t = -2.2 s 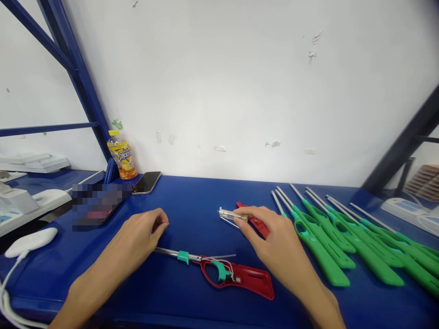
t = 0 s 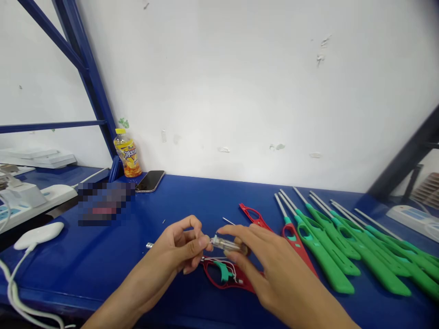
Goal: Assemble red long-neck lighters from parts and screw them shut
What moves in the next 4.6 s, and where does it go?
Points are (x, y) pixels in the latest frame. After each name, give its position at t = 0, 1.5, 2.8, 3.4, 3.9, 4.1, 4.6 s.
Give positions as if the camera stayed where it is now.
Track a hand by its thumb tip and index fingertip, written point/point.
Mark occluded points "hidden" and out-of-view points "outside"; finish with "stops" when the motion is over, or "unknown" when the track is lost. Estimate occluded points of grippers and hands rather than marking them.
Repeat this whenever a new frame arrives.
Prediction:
clear lighter fuel tank: (226, 244) (248, 243) (248, 253) (248, 254) (246, 255) stops
left hand: (214, 237)/(197, 241) (220, 250)/(230, 251) (223, 252)/(232, 257) (223, 252)/(232, 259) (222, 254)/(230, 263) stops
right hand: (230, 252)/(217, 244) (243, 248)/(248, 259) (238, 255)/(233, 260) (239, 257)/(233, 262) (237, 258)/(242, 277) (237, 258)/(247, 280) (237, 259)/(253, 281)

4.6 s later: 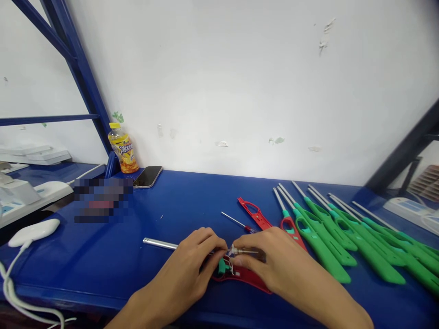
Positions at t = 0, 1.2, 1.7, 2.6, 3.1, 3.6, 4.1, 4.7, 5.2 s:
clear lighter fuel tank: (244, 251) (245, 250) (244, 252) (244, 253) (248, 254) (250, 259) (251, 262) (248, 266) (249, 266)
left hand: (221, 250)/(229, 258) (221, 248)/(230, 256) (220, 249)/(227, 255) (219, 249)/(227, 258) (215, 255)/(230, 247) (208, 253)/(219, 262) (204, 253)/(217, 263) (201, 256)/(216, 266) (218, 267)/(221, 272)
right hand: (235, 253)/(251, 275) (234, 253)/(236, 270) (240, 254)/(232, 254) (238, 254)/(237, 271) (243, 257)/(235, 261) (243, 263)/(239, 267) (242, 265)/(239, 274) (250, 262)/(238, 272) (247, 267)/(235, 270)

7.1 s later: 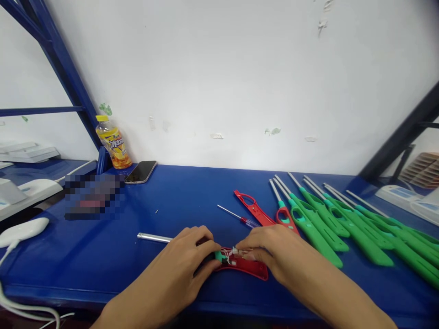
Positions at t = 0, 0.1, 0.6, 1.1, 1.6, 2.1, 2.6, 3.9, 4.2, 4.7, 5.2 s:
red lighter cover shell: (256, 211) (256, 211) (256, 211) (256, 211) (256, 211) (256, 209) (257, 210) (242, 227) (235, 241) (229, 255) (228, 257)
left hand: (217, 259)/(227, 256) (217, 259)/(227, 256) (217, 259)/(226, 258) (210, 260)/(239, 258) (211, 257)/(243, 256) (211, 256)/(231, 258) (211, 254)/(226, 259) (194, 223)/(207, 213) (192, 226)/(203, 224) (190, 242)/(203, 245) (189, 242)/(202, 246)
right hand: (247, 247)/(234, 260) (248, 247)/(234, 261) (245, 249)/(237, 264) (249, 254)/(238, 263) (248, 254)/(236, 259) (258, 212)/(252, 209) (261, 215)/(253, 205) (246, 227)/(239, 223) (240, 252)/(232, 240) (237, 265)/(231, 255) (236, 269)/(233, 259)

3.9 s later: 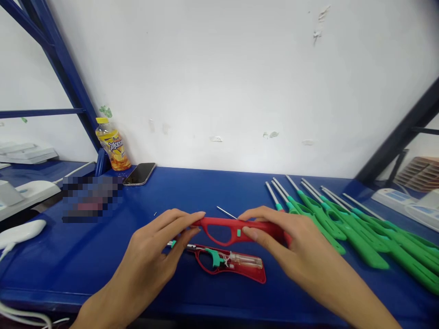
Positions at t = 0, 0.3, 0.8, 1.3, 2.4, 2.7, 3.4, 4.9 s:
red lighter body with metal neck: (218, 260) (218, 260) (215, 261) (215, 261) (215, 263) (219, 259) (234, 246) (223, 230)
red lighter cover shell: (240, 230) (234, 244) (228, 258) (227, 260) (227, 261) (230, 258) (246, 243) (238, 236)
left hand: (193, 226)/(206, 216) (191, 228)/(202, 227) (189, 245)/(202, 248) (188, 245)/(201, 249) (187, 245)/(197, 253) (187, 241)/(199, 246) (195, 233)/(203, 224) (193, 245)/(211, 227)
right hand: (245, 230)/(238, 226) (239, 255)/(230, 243) (235, 268)/(229, 258) (234, 272)/(231, 262) (229, 279)/(230, 258) (235, 276)/(243, 270) (245, 250)/(256, 266) (246, 233)/(242, 231)

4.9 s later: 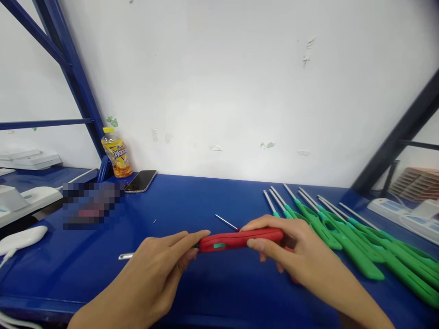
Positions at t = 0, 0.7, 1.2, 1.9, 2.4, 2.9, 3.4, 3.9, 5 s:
red lighter body with metal neck: (221, 238) (211, 250) (208, 252) stops
small screwdriver: (237, 229) (237, 229) (239, 230) (239, 231) (241, 226) (232, 231) (226, 240) (224, 240) (234, 227)
tiny screw: (155, 221) (155, 221) (155, 221) hidden hidden (183, 216) (187, 222) (187, 222) (191, 227)
left hand: (191, 253)/(210, 235) (204, 261)/(213, 234) (198, 259)/(211, 241) (154, 217)/(153, 217) (158, 215)/(156, 222) (184, 215)/(182, 219) (185, 214)/(186, 224) (186, 214)/(186, 224) (192, 227)/(191, 222)
right hand: (243, 240)/(239, 239) (225, 239)/(237, 264) (245, 232)/(244, 229) (246, 232)/(247, 234) (248, 227)/(248, 231) (238, 234)/(236, 238) (232, 242)/(229, 246) (231, 242)/(228, 245) (242, 227)/(237, 231)

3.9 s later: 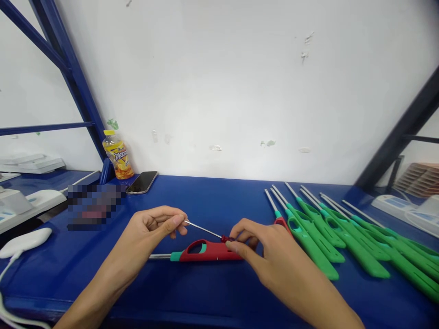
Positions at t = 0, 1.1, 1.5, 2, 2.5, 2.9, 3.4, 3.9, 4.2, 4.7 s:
red lighter body with metal neck: (207, 251) (207, 251) (207, 251) (215, 249) (193, 249) (191, 250) (172, 257) (171, 260) (174, 257) (174, 257)
small screwdriver: (224, 239) (234, 226) (241, 224) (256, 223) (254, 220) (250, 220) (238, 225) (234, 228) (233, 229) (237, 226)
left hand: (186, 214)/(187, 224) (192, 226)/(191, 221) (204, 236)/(205, 230) (236, 245)/(245, 234) (237, 240)/(249, 237) (237, 253)/(244, 245) (217, 263)/(225, 251) (218, 261)/(227, 262) stops
right hand: (231, 241)/(228, 244) (242, 225)/(237, 230) (249, 217)/(245, 218) (257, 213)/(251, 198) (252, 216)/(241, 206) (246, 213)/(237, 202) (235, 214)/(225, 206) (232, 217)/(220, 201) (231, 219)/(220, 204) (238, 215)/(223, 200)

